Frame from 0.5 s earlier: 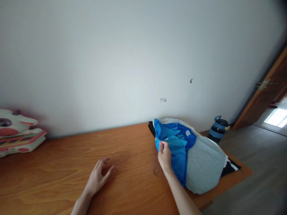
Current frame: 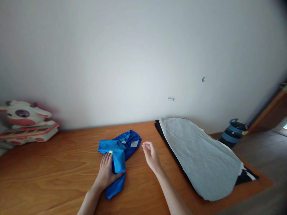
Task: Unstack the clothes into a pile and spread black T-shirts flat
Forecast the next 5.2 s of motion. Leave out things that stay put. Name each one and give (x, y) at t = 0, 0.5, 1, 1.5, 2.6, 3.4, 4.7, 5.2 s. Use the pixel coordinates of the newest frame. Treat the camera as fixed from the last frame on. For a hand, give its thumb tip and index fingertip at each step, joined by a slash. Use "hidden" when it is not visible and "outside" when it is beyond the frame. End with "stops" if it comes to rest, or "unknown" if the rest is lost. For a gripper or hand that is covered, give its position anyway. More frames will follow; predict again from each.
blue sports shirt: (117, 156) (102, 153) (5, 184) (58, 193) stops
grey shirt: (202, 156) (202, 156) (202, 156) (202, 156) (198, 153) (132, 176) (47, 137) (48, 174)
left hand: (122, 170)/(116, 154) (86, 162)/(91, 147) (39, 161)/(45, 142) (114, 164)/(117, 156) (116, 161)/(118, 160) (113, 181)/(108, 151) (36, 140)/(30, 126) (102, 158)/(104, 149)
right hand: (144, 146)/(143, 146) (149, 156)/(149, 155) (147, 159)/(148, 157) (153, 154)/(153, 153) (197, 141)/(197, 144) (133, 143)/(134, 147) (155, 154)/(158, 154) (154, 152)/(156, 154)

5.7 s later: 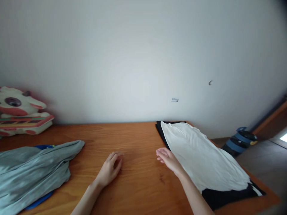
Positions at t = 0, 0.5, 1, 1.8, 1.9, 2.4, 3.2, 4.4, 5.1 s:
white shirt: (202, 158) (199, 154) (198, 153) (125, 162) (130, 162) (116, 147) (34, 168) stops
black garment with white tag: (222, 197) (222, 197) (222, 197) (222, 197) (222, 197) (222, 197) (222, 197) (198, 162) (119, 180)
left hand: (121, 160)/(124, 156) (123, 162)/(126, 163) (123, 163)/(126, 165) (127, 173)/(119, 147) (128, 171)/(125, 150) (98, 157)/(104, 144) (111, 160)/(112, 153) (123, 160)/(123, 155) (128, 186)/(120, 150)
right hand: (159, 149)/(159, 151) (194, 152)/(196, 154) (199, 148)/(200, 153) (146, 149)/(146, 152) (148, 153)/(149, 156) (152, 157)/(152, 157) (151, 158)/(151, 157) (190, 145)/(191, 152) (138, 140)/(141, 150)

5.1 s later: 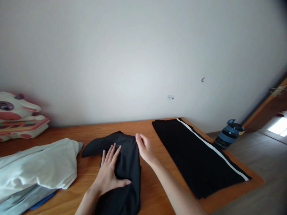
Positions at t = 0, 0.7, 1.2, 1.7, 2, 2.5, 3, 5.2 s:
black garment with white tag: (120, 170) (124, 170) (43, 143) (39, 169) (37, 192) stops
black garment with white stripe: (200, 156) (200, 156) (200, 156) (200, 156) (200, 156) (200, 156) (198, 156) (115, 163)
left hand: (129, 181)/(119, 148) (123, 169)/(123, 161) (43, 137)/(41, 127) (48, 165)/(45, 154) (116, 157)/(117, 149) (131, 166)/(134, 160) (131, 165)/(134, 163) (95, 149)/(100, 138)
right hand: (136, 136)/(140, 146) (159, 147)/(161, 152) unknown

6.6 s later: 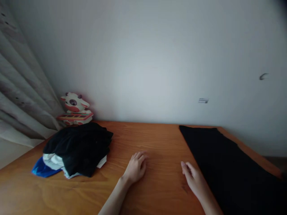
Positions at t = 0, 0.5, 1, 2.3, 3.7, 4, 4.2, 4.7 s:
plain black T-shirt: (229, 170) (229, 170) (250, 183) (149, 171) (75, 141) (73, 142) stops
left hand: (143, 162)/(149, 158) (145, 163)/(149, 162) (146, 163)/(149, 163) (144, 168)/(134, 143) (83, 135)/(77, 126) (90, 136)/(83, 125) (120, 152)/(121, 141) (129, 169)/(131, 162)
right hand: (182, 162)/(185, 173) (195, 159)/(198, 166) (228, 169)/(226, 174) (181, 142)/(179, 151) unknown

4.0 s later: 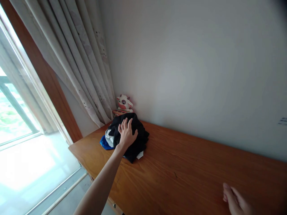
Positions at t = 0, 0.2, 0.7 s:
left hand: (136, 130)/(133, 120) (158, 151)/(160, 141) (163, 171)/(165, 165)
right hand: (224, 185)/(227, 198) (223, 184)/(224, 190) (211, 193)/(213, 184)

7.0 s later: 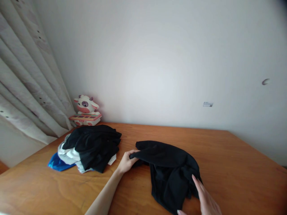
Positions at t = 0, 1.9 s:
plain black T-shirt: (170, 169) (161, 163)
left hand: (140, 156)/(142, 153) (132, 147)/(132, 145)
right hand: (183, 205)/(193, 177) (177, 151)/(178, 150)

